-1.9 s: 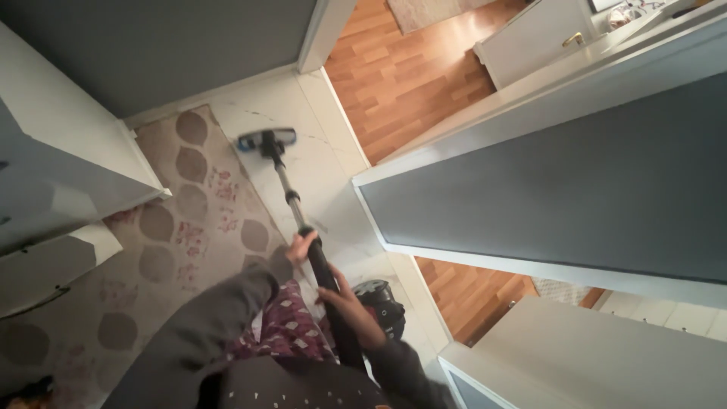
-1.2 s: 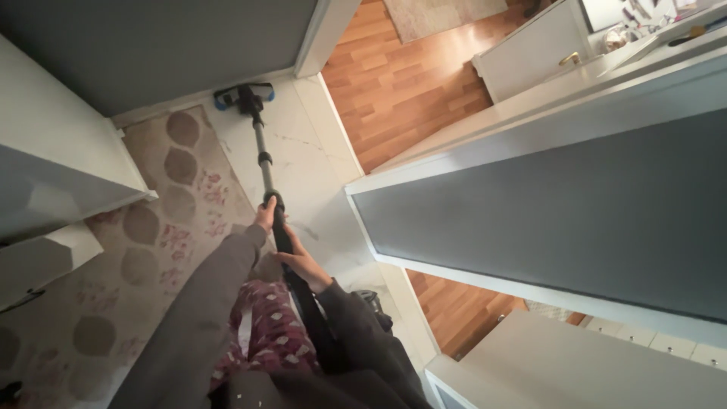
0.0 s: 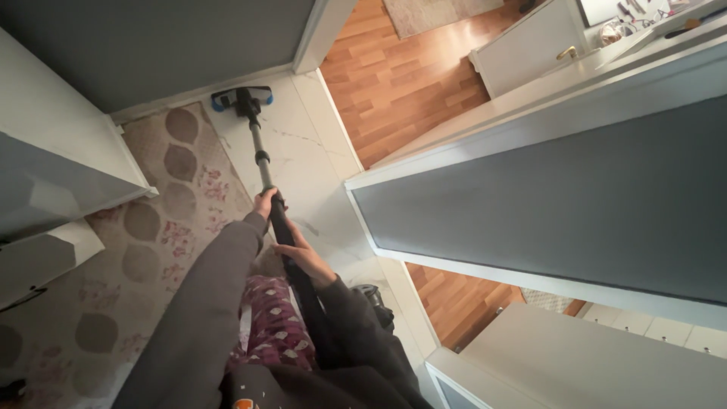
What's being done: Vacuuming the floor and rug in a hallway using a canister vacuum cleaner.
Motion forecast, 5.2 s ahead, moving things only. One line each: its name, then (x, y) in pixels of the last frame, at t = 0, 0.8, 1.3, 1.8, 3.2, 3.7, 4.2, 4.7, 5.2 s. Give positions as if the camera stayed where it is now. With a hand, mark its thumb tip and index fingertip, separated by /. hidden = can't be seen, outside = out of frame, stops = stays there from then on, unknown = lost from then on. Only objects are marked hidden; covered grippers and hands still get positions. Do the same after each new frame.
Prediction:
vacuum cleaner wand with blue-tipped floor head: (267, 177) (275, 215) (269, 186) (296, 249) (294, 297) (294, 368) outside outside outside
left hand: (276, 184)/(279, 190) (290, 224)/(292, 229) (278, 197)/(284, 204) (314, 266)/(315, 270) (304, 296)/(307, 298) (308, 353)/(312, 352) outside outside outside
right hand: (276, 243)/(285, 211) (294, 295)/(302, 265) (279, 260)/(287, 229) (316, 340)/(324, 312) (311, 396)/(316, 358) outside outside outside outside

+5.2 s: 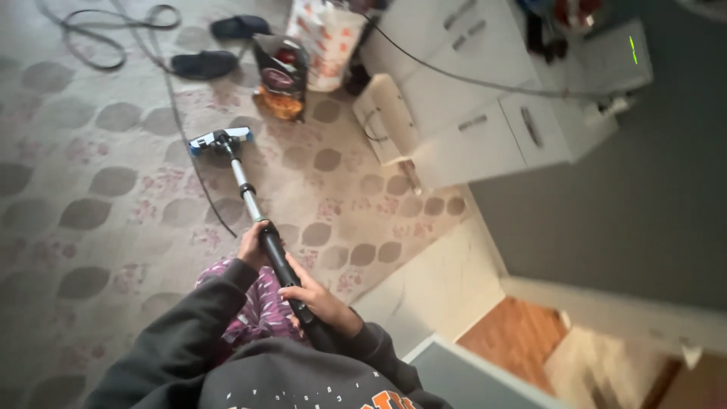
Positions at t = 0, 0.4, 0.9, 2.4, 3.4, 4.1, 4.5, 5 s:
vacuum cleaner wand with blue-tipped floor head: (253, 208) (176, 212) outside outside outside outside outside outside
left hand: (265, 220)/(273, 227) (206, 218)/(215, 218) (69, 154)/(81, 158) outside outside outside outside outside
right hand: (283, 291)/(282, 251) (243, 295)/(233, 252) (51, 228)/(51, 181) outside outside outside outside outside

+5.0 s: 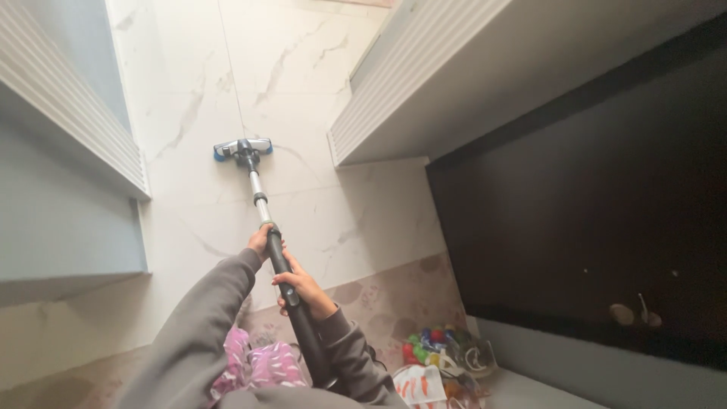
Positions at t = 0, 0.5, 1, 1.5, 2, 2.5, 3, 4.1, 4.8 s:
vacuum cleaner wand with blue-tipped floor head: (265, 212) (256, 209) (261, 288) (265, 300) (243, 206) (232, 177) (250, 241) (236, 196) (240, 192)
left hand: (273, 220)/(280, 226) (267, 223)/(272, 229) (282, 295)/(284, 298) (280, 306)/(283, 308) (257, 221)/(261, 225) (246, 200)/(251, 206) (264, 256)/(268, 260) (250, 212)/(255, 217) (254, 213)/(259, 218)
right hand: (276, 280)/(283, 247) (267, 284)/(276, 251) (293, 387)/(296, 345) (294, 400)/(296, 356) (260, 276)/(266, 246) (245, 246)/(254, 219) (273, 327)/(280, 291) (250, 271)/(258, 240) (259, 259)/(267, 239)

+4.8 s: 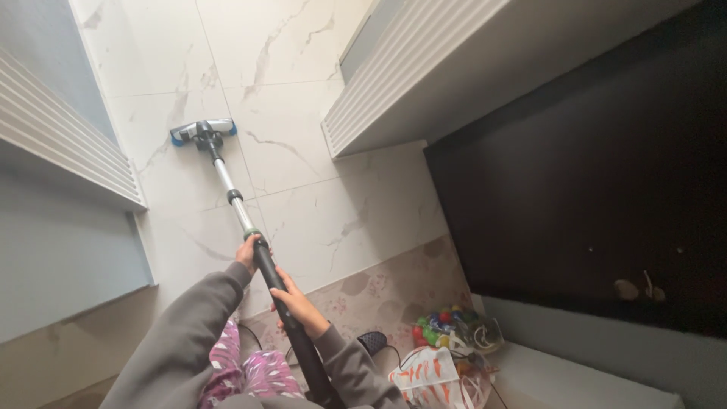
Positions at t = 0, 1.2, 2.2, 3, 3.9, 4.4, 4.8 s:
vacuum cleaner wand with blue-tipped floor head: (243, 215) (281, 253) (259, 209) (298, 289) (251, 186) (266, 227) (292, 282)
left hand: (258, 231)/(263, 235) (294, 266)/(295, 268) (271, 230)/(276, 234) (319, 298)/(308, 293) (266, 208)/(255, 196) (284, 240)/(273, 227) (313, 294)/(299, 280)
right hand: (272, 291)/(278, 266) (312, 339)/(317, 306) (283, 289)/(293, 259) (346, 390)/(345, 344) (270, 268)/(278, 235) (296, 317)/(299, 279) (333, 380)/(333, 339)

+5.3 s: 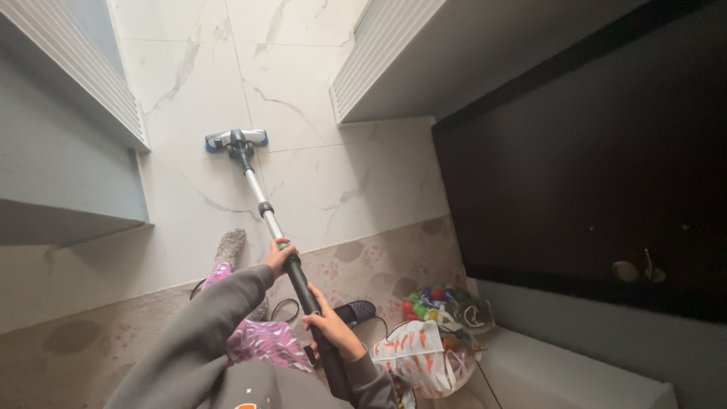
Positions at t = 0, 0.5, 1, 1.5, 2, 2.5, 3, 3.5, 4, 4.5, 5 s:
vacuum cleaner wand with blue-tipped floor head: (274, 226) (245, 155) (239, 136) (264, 196) (292, 231) (263, 145) (265, 143) (288, 218) (292, 240) (280, 169) (279, 146)
left hand: (297, 250)/(286, 238) (269, 184)/(258, 175) (263, 171)/(251, 161) (292, 226)/(272, 210) (320, 260)/(297, 241) (280, 175)/(277, 177) (282, 174)/(275, 173) (309, 244)/(297, 240) (310, 264)/(303, 262) (292, 197)/(291, 199) (287, 179)/(285, 180)
right hand: (305, 322)/(310, 284) (266, 235)/(274, 204) (254, 215)/(264, 184) (295, 285)/(303, 253) (323, 319)/(332, 292) (269, 215)/(285, 193) (271, 213)/(287, 191) (302, 306)/(315, 280) (301, 333)/(314, 305) (277, 246)/(294, 222) (274, 218)/(291, 198)

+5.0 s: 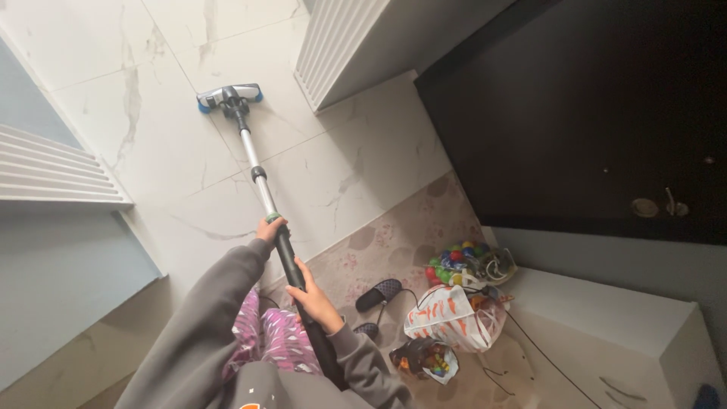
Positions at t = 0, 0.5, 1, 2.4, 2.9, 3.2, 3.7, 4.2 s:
vacuum cleaner wand with blue-tipped floor head: (267, 197) (291, 249) (315, 300) (312, 247) (326, 275) (309, 225) (284, 160) (304, 206)
left hand: (285, 218)/(283, 218) (312, 261)/(305, 258) (339, 310)/(327, 304) (335, 261)/(319, 251) (347, 285)/(333, 274) (326, 239)/(315, 233) (300, 183)/(291, 178) (321, 224)/(309, 217)
right hand: (288, 290)/(298, 258) (322, 348)/(328, 313) (358, 408)/(361, 372) (355, 346)/(357, 313) (367, 379)/(368, 342) (337, 319)/(343, 283) (302, 243)/(313, 214) (331, 296)/(339, 264)

